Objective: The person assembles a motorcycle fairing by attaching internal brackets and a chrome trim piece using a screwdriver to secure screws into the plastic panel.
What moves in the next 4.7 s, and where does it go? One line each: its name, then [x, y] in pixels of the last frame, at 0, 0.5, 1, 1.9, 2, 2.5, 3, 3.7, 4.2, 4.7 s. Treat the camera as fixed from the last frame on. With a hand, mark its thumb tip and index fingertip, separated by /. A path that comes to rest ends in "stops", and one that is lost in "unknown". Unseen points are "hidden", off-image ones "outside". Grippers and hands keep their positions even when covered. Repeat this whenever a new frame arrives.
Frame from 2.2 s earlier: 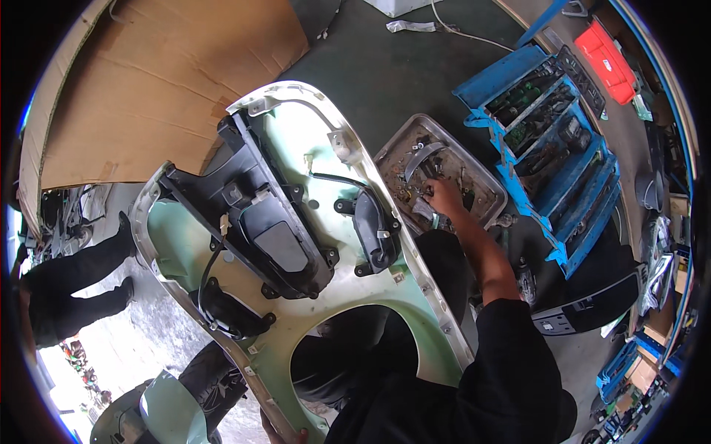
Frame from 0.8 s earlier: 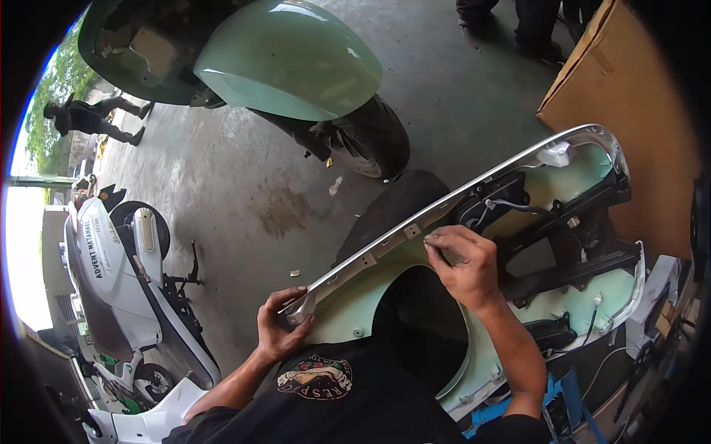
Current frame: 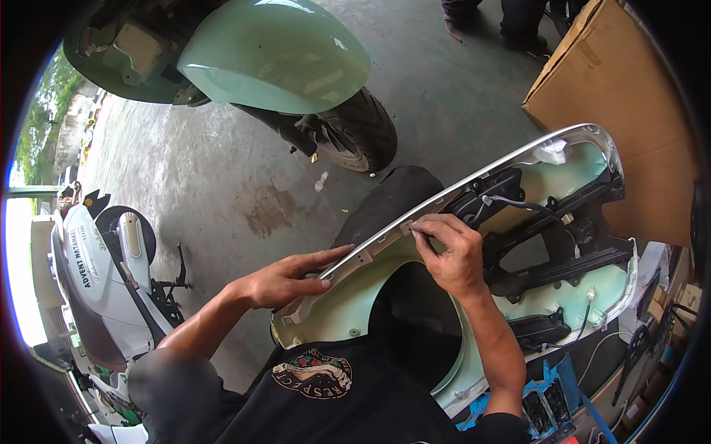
pale green fairing panel with chrome trim: [483, 266] [487, 265] [479, 255] [476, 255] [475, 252] [451, 227] [469, 211] [477, 202] [500, 251] [497, 262]
left hand: [338, 277]/[351, 243] [365, 264]/[377, 232] [349, 271]/[367, 246] [348, 273]/[365, 247] [347, 271]/[364, 246] [304, 215]/[320, 221] [411, 141]/[420, 148] [353, 165]/[367, 169] [338, 219]/[371, 207] [383, 251]/[415, 220]
right hand: [420, 233]/[419, 224] [420, 241]/[417, 228] [414, 235]/[416, 225] [408, 232]/[409, 224] [408, 231]/[410, 223] [539, 421]/[567, 380] [490, 348]/[492, 348] [491, 318]/[494, 316] [552, 378]/[555, 377] [418, 248]/[417, 235]

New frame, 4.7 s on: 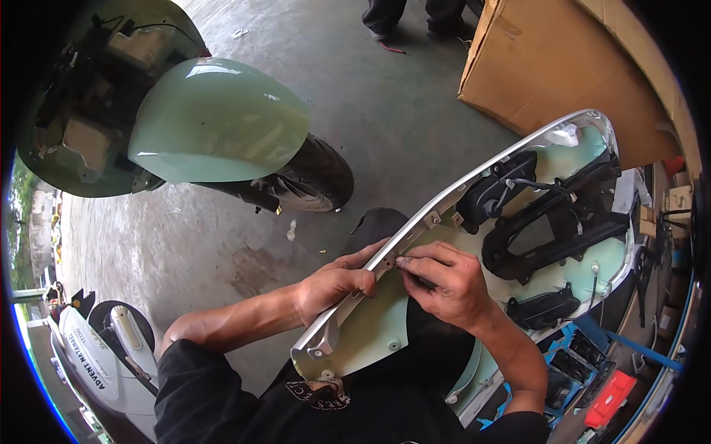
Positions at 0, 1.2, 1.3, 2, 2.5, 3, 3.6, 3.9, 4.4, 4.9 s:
pale green fairing panel with chrome trim: [483, 261] [477, 253] [477, 252] [501, 253] [465, 241] [495, 250] [477, 260] stops
long green-handled screwdriver: hidden hidden hidden hidden hidden [600, 362] [619, 239] [603, 216] [598, 223] [601, 225]
left hand: [374, 289]/[394, 247] [369, 287]/[392, 242] [370, 287]/[392, 241] [358, 283]/[384, 245] [301, 256]/[326, 246] [346, 287]/[370, 251] [379, 288]/[399, 244] stops
right hand: [406, 274]/[401, 264] [392, 267]/[390, 254] [391, 267]/[391, 254] [398, 274]/[404, 253] [505, 332]/[514, 340] [613, 362]/[613, 363] unknown

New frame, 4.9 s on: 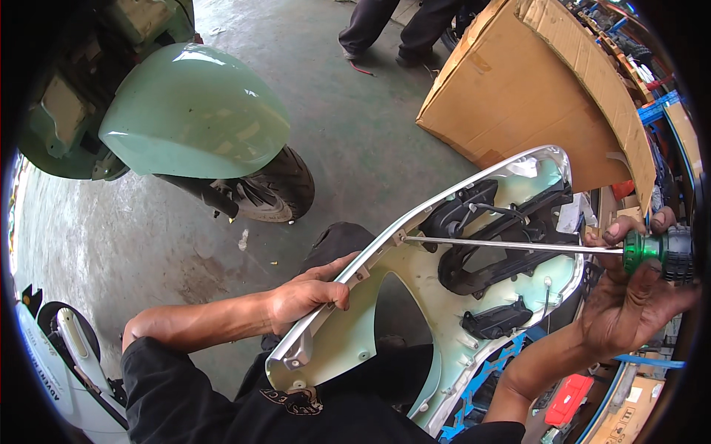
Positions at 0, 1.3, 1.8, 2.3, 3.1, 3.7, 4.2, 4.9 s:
long green-handled screwdriver: [567, 249] [557, 217] [578, 249] [554, 264] [550, 219] [559, 246] [564, 241] [572, 234]
left hand: [350, 304]/[367, 262] [348, 303]/[365, 261] [351, 302]/[367, 260] [350, 306]/[371, 261] [357, 303]/[377, 269] [356, 301]/[372, 264] [361, 302]/[377, 266] [365, 301]/[379, 264]

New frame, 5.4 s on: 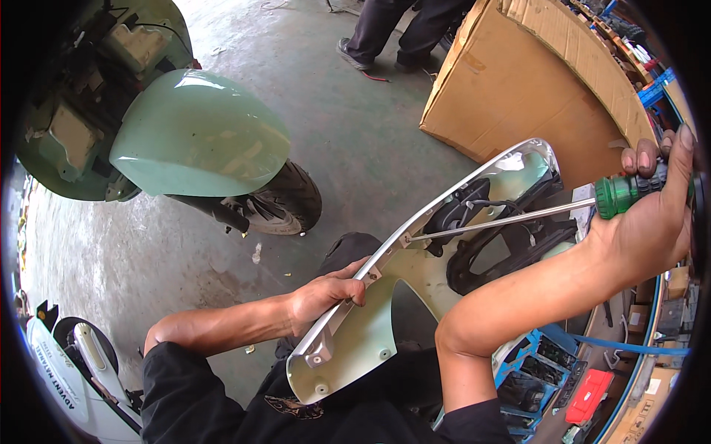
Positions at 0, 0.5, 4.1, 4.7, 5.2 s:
pale green fairing panel with chrome trim: [442, 283] [441, 285] [427, 284] [426, 277] [426, 277]
long green-handled screwdriver: [561, 209] [558, 211] [570, 283] [555, 318] [564, 319]
left hand: [365, 302]/[379, 268] [362, 301]/[378, 267] [296, 327]/[318, 286] [436, 298]/[458, 249] [412, 280]/[446, 267]

